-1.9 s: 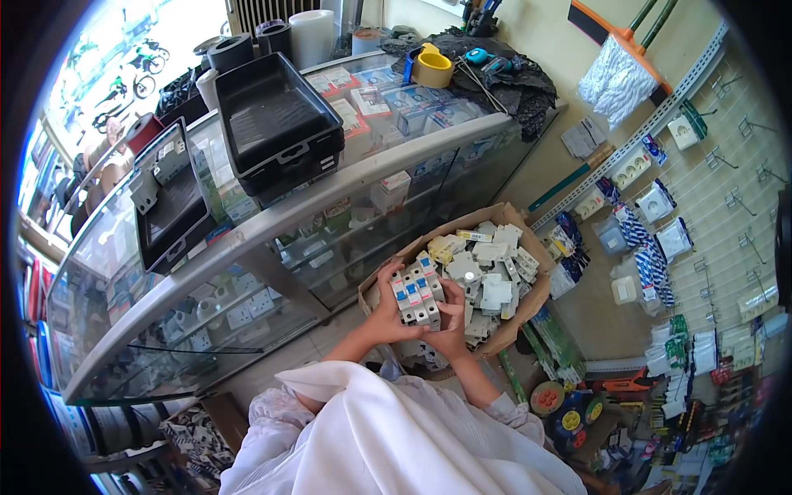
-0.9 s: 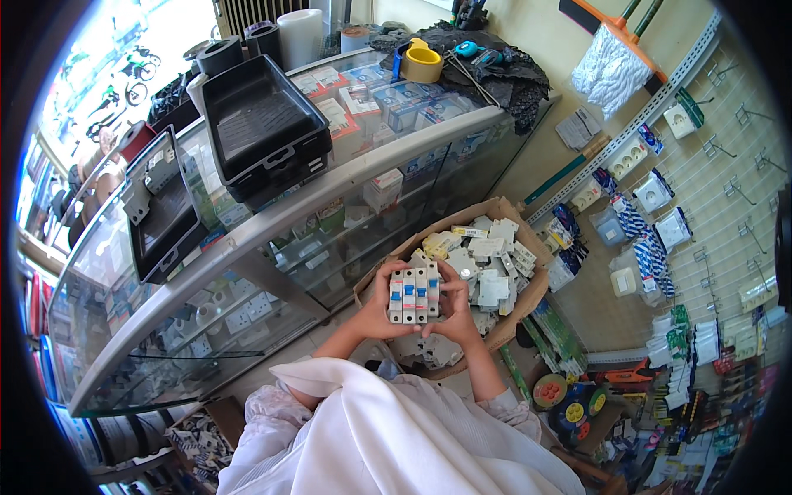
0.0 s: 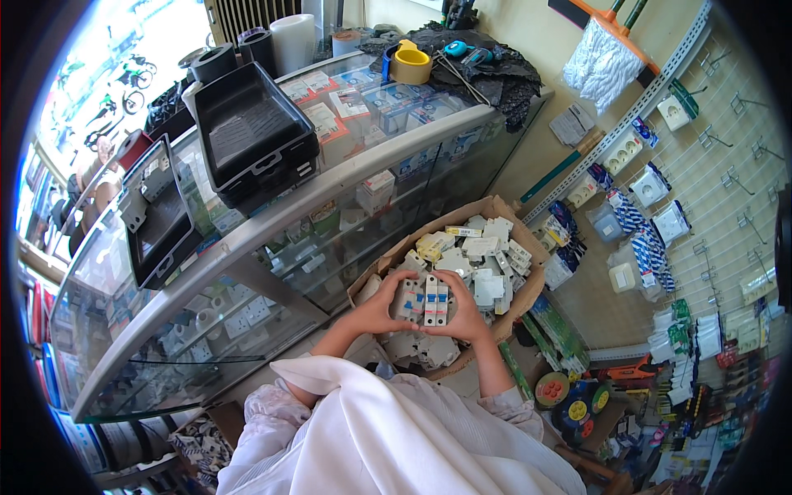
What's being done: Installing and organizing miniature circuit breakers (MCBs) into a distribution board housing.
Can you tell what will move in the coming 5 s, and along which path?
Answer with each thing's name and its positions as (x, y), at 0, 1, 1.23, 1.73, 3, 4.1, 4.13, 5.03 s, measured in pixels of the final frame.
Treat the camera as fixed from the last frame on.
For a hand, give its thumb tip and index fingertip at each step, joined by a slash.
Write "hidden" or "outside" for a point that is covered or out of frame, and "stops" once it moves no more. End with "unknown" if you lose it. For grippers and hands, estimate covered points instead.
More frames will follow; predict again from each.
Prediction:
bunch of four blue-switch circuit breakers: (424, 301) (316, 281) (234, 272) (154, 255) (156, 191) (157, 192) (158, 191) (145, 196)
left hand: (414, 331)/(415, 274) (311, 289)/(310, 250) (236, 285)/(228, 240) (158, 287)/(140, 253) (143, 219)/(126, 197) (144, 217)/(135, 207) (145, 218)/(135, 207) (136, 221)/(125, 212)
right hand: (425, 329)/(433, 275) (312, 328)/(295, 244) (243, 318)/(207, 256) (167, 271)/(141, 240) (178, 184)/(164, 162) (172, 177)/(163, 149) (173, 178)/(164, 152) (161, 177)/(160, 139)

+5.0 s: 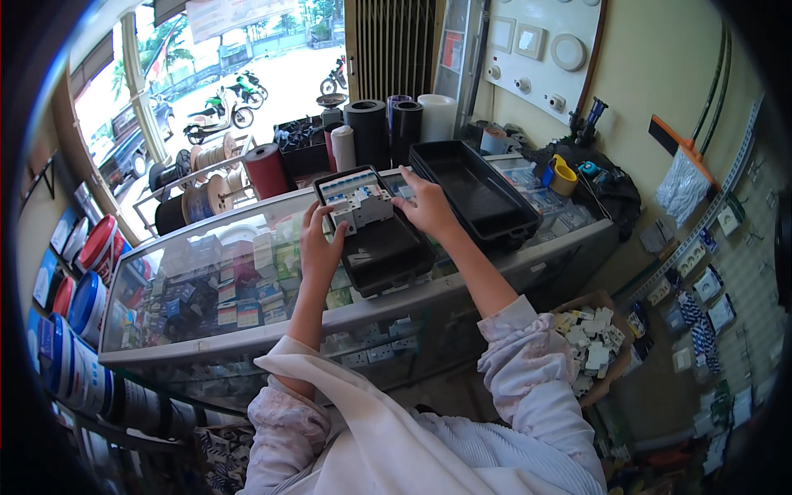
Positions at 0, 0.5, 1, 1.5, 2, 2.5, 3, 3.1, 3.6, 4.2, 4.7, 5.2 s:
pair of blue-switch circuit breakers: hidden hidden hidden (528, 351) (529, 347) (552, 332) (558, 320) (557, 320) (538, 325) (454, 324) (384, 274) (374, 275)
left hand: (346, 227)/(334, 212) (478, 309)/(483, 291) (531, 359)/(533, 345) (528, 352)/(528, 336) (528, 348)/(524, 334) (543, 336)/(534, 330) (549, 336)/(545, 311) (548, 335)/(547, 310) (534, 348)/(526, 319) (448, 372)/(442, 324) (409, 310)/(350, 249) (403, 305)/(347, 248)
right hand: (394, 201)/(401, 169) (543, 284)/(541, 261) (543, 361)/(551, 344) (523, 372)/(535, 344) (525, 374)/(533, 339) (556, 352)/(565, 318) (569, 334)/(581, 300) (561, 336)/(571, 304) (546, 329)/(548, 298) (470, 309)/(460, 292) (404, 291)/(418, 270) (378, 316)/(386, 269)

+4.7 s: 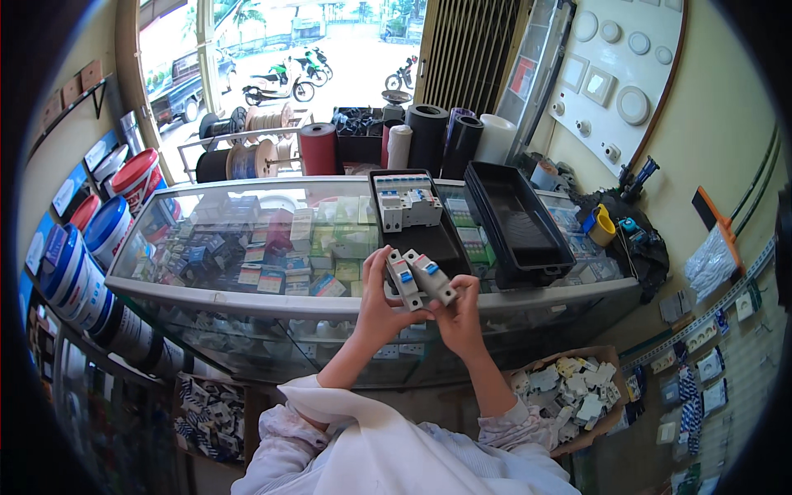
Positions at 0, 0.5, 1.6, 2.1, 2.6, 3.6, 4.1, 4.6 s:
pair of blue-switch circuit breakers: (420, 278) (409, 277) (428, 227) (426, 222) (426, 220) (422, 215) (428, 221) (436, 226)
left hand: (433, 318)/(393, 247) (429, 312)/(391, 245) (405, 247)/(401, 232) (405, 240)/(402, 236) (404, 236)/(401, 235) (404, 232)/(398, 223) (408, 238)/(408, 215) (440, 275)/(430, 232)
right hand: (434, 299)/(451, 282) (404, 317)/(423, 274) (443, 240)/(444, 213) (443, 231)/(445, 209) (439, 230)/(445, 208) (413, 222)/(431, 198) (429, 234)/(434, 208) (428, 231)/(452, 217)

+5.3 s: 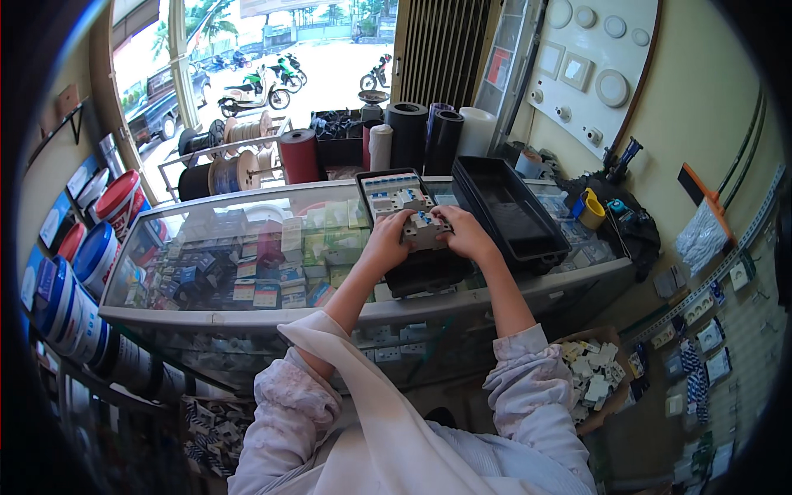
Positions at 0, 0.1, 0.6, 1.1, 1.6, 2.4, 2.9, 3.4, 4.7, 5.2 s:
pair of blue-switch circuit breakers: (426, 229) (424, 223) (416, 216) (419, 216) (420, 225) stops
left hand: (413, 246)/(411, 211) (410, 239)/(403, 207) (401, 232)/(394, 210) (400, 230)/(399, 210) (399, 232)/(396, 209) (549, 375)/(553, 361) (549, 377)/(551, 362) (549, 378)/(553, 366) (540, 361)/(547, 348) (562, 413)/(581, 393)
right hand: (439, 242)/(433, 215) (440, 236)/(435, 212) (430, 227)/(434, 204) (430, 224)/(435, 201) (462, 238)/(465, 207) (598, 374)/(601, 363) (602, 382)/(607, 372) (608, 358)/(613, 351) (588, 407)/(596, 390) (583, 409)/(587, 396)

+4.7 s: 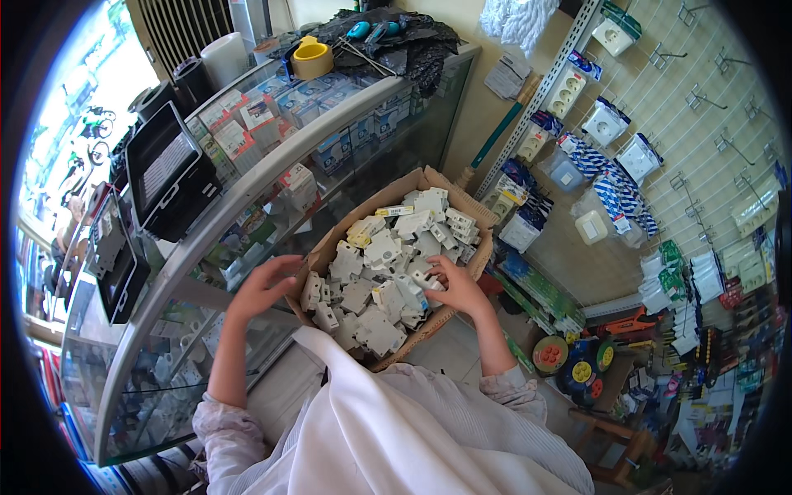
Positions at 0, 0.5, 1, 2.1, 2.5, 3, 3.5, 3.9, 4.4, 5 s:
small white circuit breaker: (428, 282) (410, 297) (384, 262) hidden hidden hidden hidden hidden hidden hidden
single blue-switch circuit breaker: hidden hidden hidden (461, 258) (446, 253) (325, 271) (326, 275) stops
flat-sided white circuit breaker: hidden hidden hidden hidden hidden hidden hidden (454, 258) (422, 249) hidden
left hand: (294, 282)/(301, 259) (385, 319)/(395, 283) (371, 283)/(367, 255) (349, 282)/(350, 265) (378, 287)/(368, 247) (353, 295)/(316, 246) (350, 301)/(316, 252) stops
right hand: (425, 293)/(429, 264) (405, 307)/(404, 286) (382, 272)/(389, 252) (464, 252)/(490, 231) (458, 256)/(466, 241) (403, 276)/(402, 268) (456, 264)/(455, 266) (465, 259)/(469, 251) (438, 248)/(440, 241) (450, 268)/(449, 267)

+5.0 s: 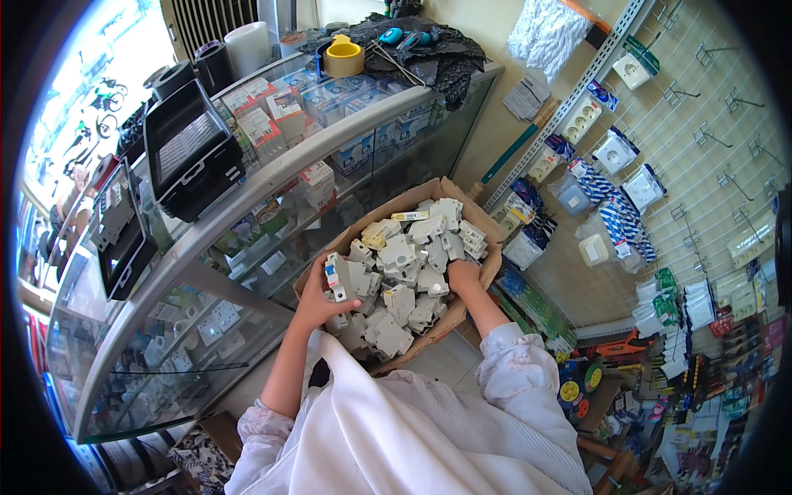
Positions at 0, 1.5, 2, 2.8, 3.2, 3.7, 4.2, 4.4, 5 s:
single blue-switch circuit breaker: (339, 278) (331, 282) (317, 286) (317, 295) (315, 295) (308, 301) (314, 300) (319, 299) (269, 306)
yellow-label circuit breaker: hidden (399, 302) (397, 306) (421, 299) (427, 303) (427, 303) (427, 303) (427, 303) hidden
single blue-switch circuit breaker: hidden hidden hidden hidden hidden hidden (465, 280) (450, 267) (279, 301)
left hand: (360, 306)/(333, 255) (352, 309)/(325, 258) (337, 312)/(309, 263) (336, 320)/(310, 272) (335, 320)/(307, 272) (330, 325)/(299, 276) (339, 328)/(305, 271) (345, 330)/(313, 268) (300, 336)/(258, 274)
right hand: (454, 278)/(453, 277) (422, 311)/(437, 286) (400, 348)/(402, 297) (424, 333)/(447, 279) (470, 280)/(478, 241) (466, 279)/(462, 267) (462, 294)/(476, 265) (451, 288)/(456, 247) (276, 306)/(273, 265)

